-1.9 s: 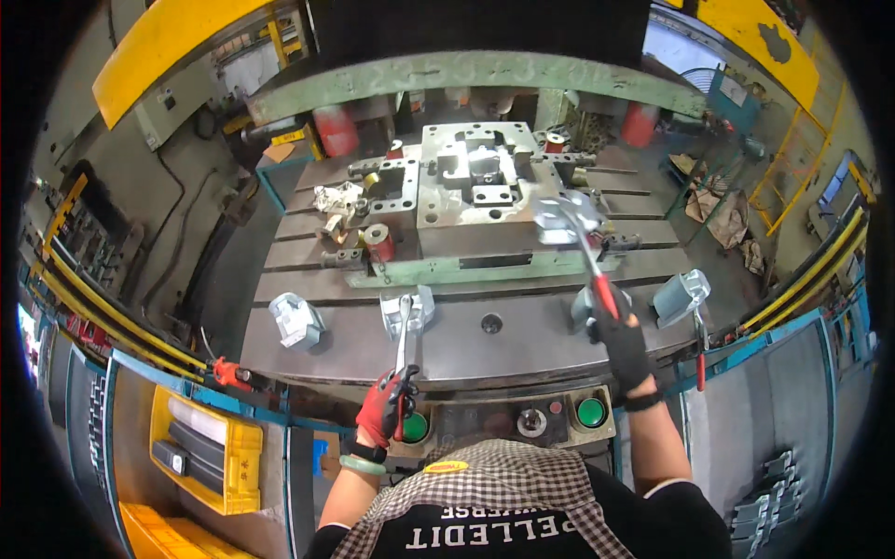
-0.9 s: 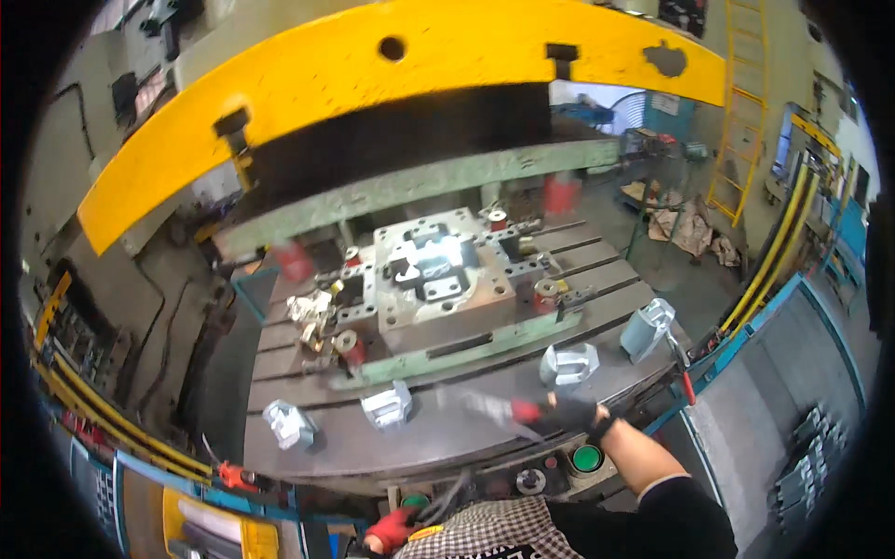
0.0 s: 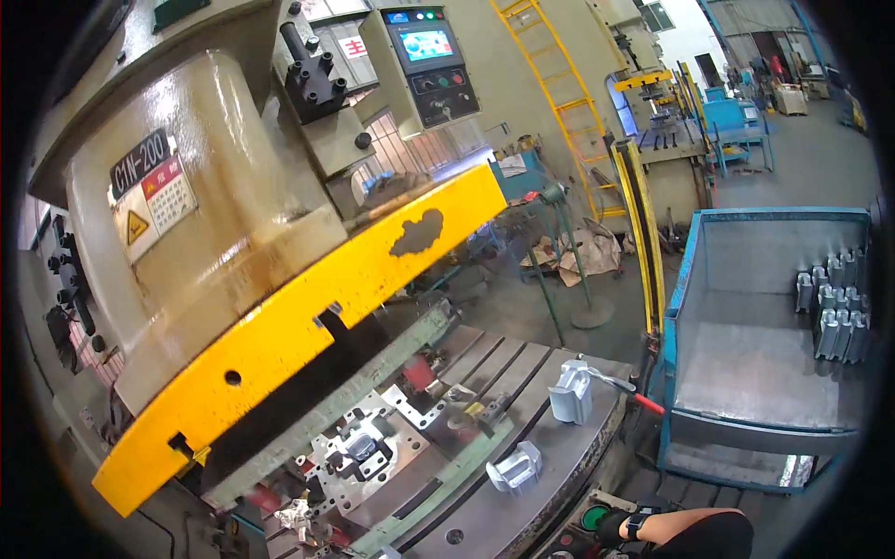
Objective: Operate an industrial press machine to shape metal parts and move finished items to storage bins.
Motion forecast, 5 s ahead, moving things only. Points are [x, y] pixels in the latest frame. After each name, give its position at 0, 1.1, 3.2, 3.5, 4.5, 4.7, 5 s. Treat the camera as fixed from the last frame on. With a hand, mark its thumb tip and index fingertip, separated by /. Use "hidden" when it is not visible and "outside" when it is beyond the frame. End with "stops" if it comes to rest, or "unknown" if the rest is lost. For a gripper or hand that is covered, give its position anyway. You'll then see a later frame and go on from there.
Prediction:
red-handled metal pliers: hidden [368, 480] outside outside outside outside outside
red-handled curved metal pliers: hidden hidden [384, 448] [556, 538] hidden hidden hidden
stamped silver metal part: [358, 444] [363, 440] outside stops
stamped silver metal part: [515, 467] [515, 467] [368, 441] stops
left hand: outside [361, 484]/[379, 484] outside outside outside outside outside
right hand: [598, 538]/[601, 531] [619, 547]/[624, 543] [394, 452]/[398, 457] [580, 510]/[561, 513] [614, 532]/[616, 524] [615, 534]/[616, 522] [603, 553]/[601, 551]

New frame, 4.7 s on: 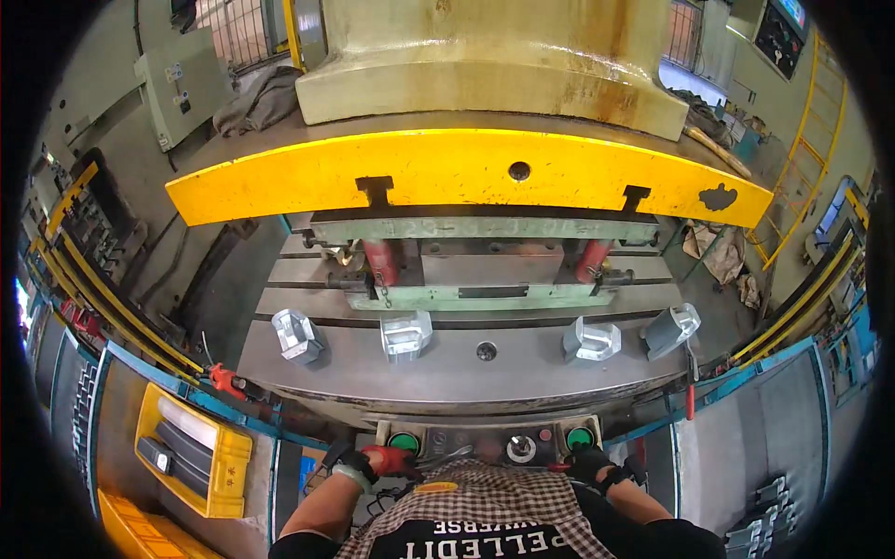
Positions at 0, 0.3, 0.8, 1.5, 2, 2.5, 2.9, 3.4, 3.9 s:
red-handled metal pliers: [428, 464] [433, 435] [457, 234] [422, 311] [386, 378] [394, 392] [409, 415] [423, 439] [436, 459]
red-handled curved metal pliers: hidden hidden [539, 460] [614, 383] [583, 306] [508, 208] [504, 215] hidden hidden
stamped silver metal part: [482, 203] [482, 203] [480, 206] [463, 259] [401, 330] stops
stamped silver metal part: [593, 340] [593, 340] [593, 340] [593, 340] [551, 262] [483, 201] stops
left hand: [417, 476]/[408, 459] [419, 448]/[417, 435] [469, 210]/[479, 227] [408, 340]/[425, 336] [384, 398]/[394, 391] [392, 415]/[405, 411] [407, 437]/[406, 428] [434, 471]/[428, 456] [427, 476]/[417, 459]
right hand: [564, 467]/[573, 459] [561, 479]/[556, 474] [568, 482]/[563, 474] [610, 417]/[619, 400] [589, 338]/[581, 320] [509, 219]/[506, 221] [519, 229]/[516, 239] [558, 435]/[564, 429] [575, 468]/[581, 458]

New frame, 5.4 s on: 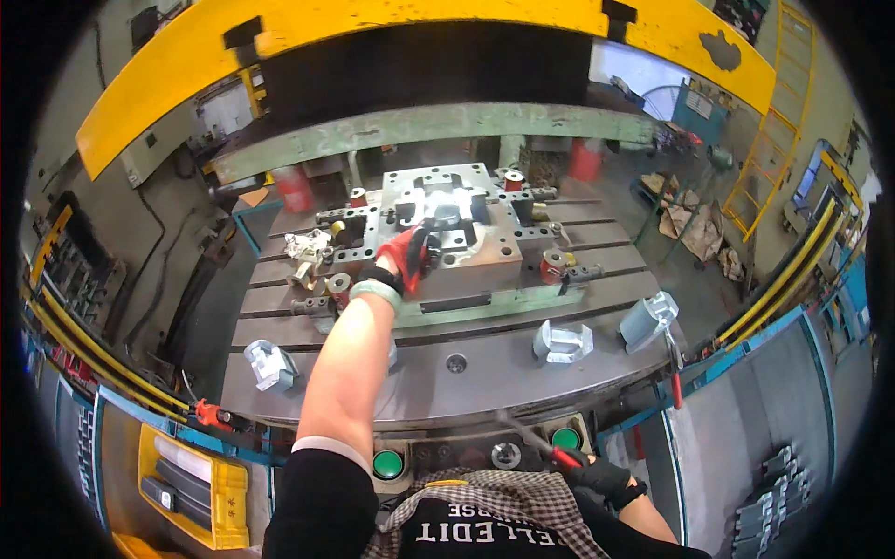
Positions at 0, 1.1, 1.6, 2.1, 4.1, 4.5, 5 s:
red-handled metal pliers: [420, 245] [431, 240] [408, 265] [361, 390] [404, 460] [410, 450] [439, 405]
red-handled curved metal pliers: [545, 446] [593, 372] [594, 372] [550, 347] [496, 403] [537, 375] [506, 389]
stamped silver metal part: [445, 215] [450, 206] [441, 205] [371, 347] stops
stamped silver metal part: [564, 341] [564, 341] [564, 341] [523, 302] [426, 219] stops
left hand: [423, 220]/[430, 237] [428, 220]/[437, 228] [400, 277]/[416, 271] [362, 409]/[373, 404] [411, 482]/[397, 463] [419, 487]/[416, 458] [453, 395]/[455, 391]
right hand: [564, 470]/[556, 451] [594, 406]/[596, 389] [596, 413]/[598, 393] [564, 376]/[559, 357] [529, 412]/[523, 404] [552, 398]/[552, 390] [562, 391]/[546, 390]

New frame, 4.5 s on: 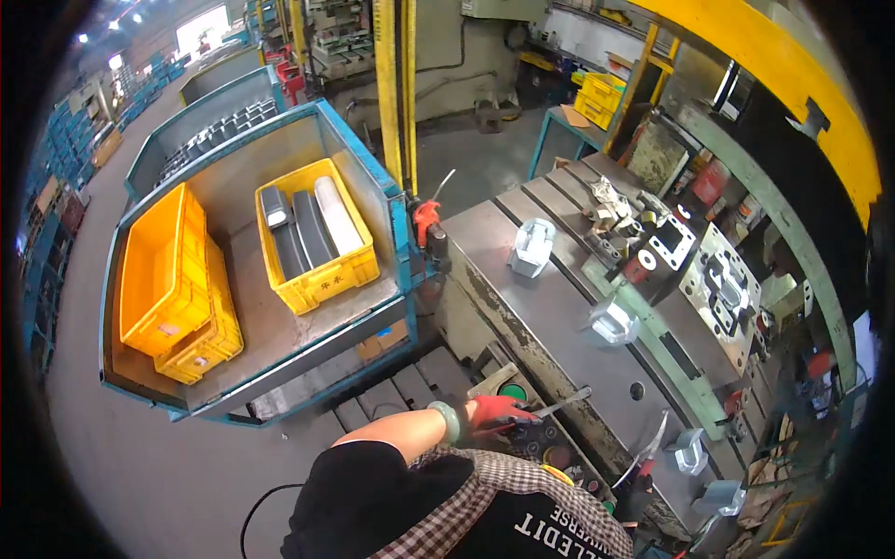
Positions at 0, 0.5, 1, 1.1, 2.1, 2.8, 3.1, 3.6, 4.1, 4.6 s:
red-handled metal pliers: [545, 409] [598, 404] [594, 415] [594, 415] hidden hidden hidden hidden hidden hidden
red-handled curved metal pliers: [645, 456] [628, 442] [630, 442] [630, 442] hidden hidden hidden hidden hidden hidden
left hand: [512, 437]/[533, 417] [616, 409]/[605, 406] [532, 418]/[521, 407] [500, 415]/[488, 405] [313, 291]/[311, 286] [319, 301]/[317, 295] stops
right hand: [628, 480]/[630, 475] [645, 482]/[637, 470] [594, 498]/[590, 488] [581, 495]/[577, 485] [405, 221]/[392, 193] [399, 195]/[393, 177] stops

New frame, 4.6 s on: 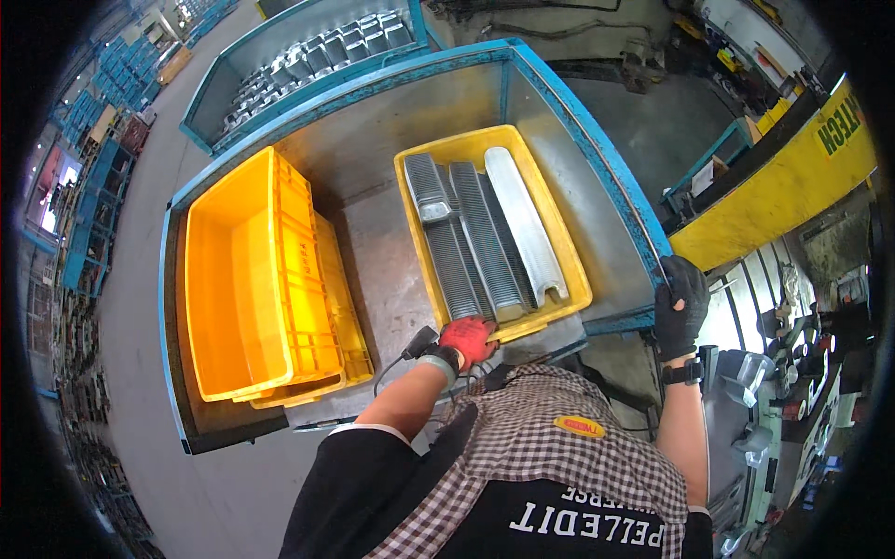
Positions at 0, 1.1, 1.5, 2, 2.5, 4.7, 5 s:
right hand: [666, 290]/[669, 262] [666, 290]/[666, 264] [666, 288]/[667, 264] [665, 292]/[667, 268] [666, 290]/[667, 268] [751, 393]/[747, 383] [757, 388]/[749, 372]

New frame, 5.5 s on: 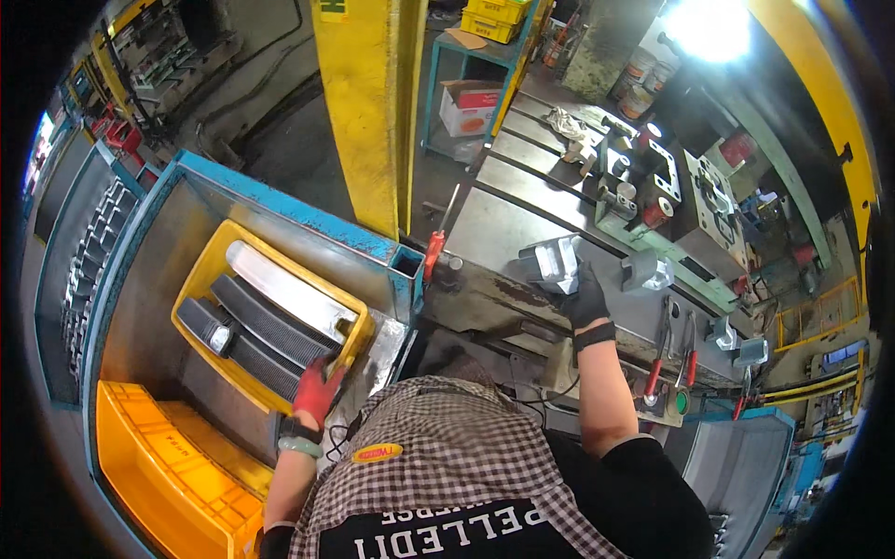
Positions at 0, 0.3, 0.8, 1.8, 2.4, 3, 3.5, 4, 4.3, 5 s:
stack of nested silver metal parts: [551, 264] [544, 295] [457, 311] [411, 313] [406, 318] [352, 327] [240, 303] [211, 289] [211, 290] [219, 290]
left hand: [345, 372]/[332, 357] [459, 349]/[461, 322] [427, 377]/[408, 324] [403, 387]/[374, 357] [398, 369]/[372, 349] [287, 367]/[335, 341] [243, 334]/[257, 311] [235, 299]/[236, 291] [232, 303]/[233, 289] [263, 299]/[252, 286]
right hand: [582, 257]/[560, 248] [564, 297]/[547, 288] [477, 314]/[466, 293] [404, 304]/[387, 299] [388, 314]/[381, 304] [357, 337]/[334, 302] [262, 309]/[236, 275] [234, 284]/[214, 265] [236, 286]/[214, 269] [391, 380]/[365, 362]

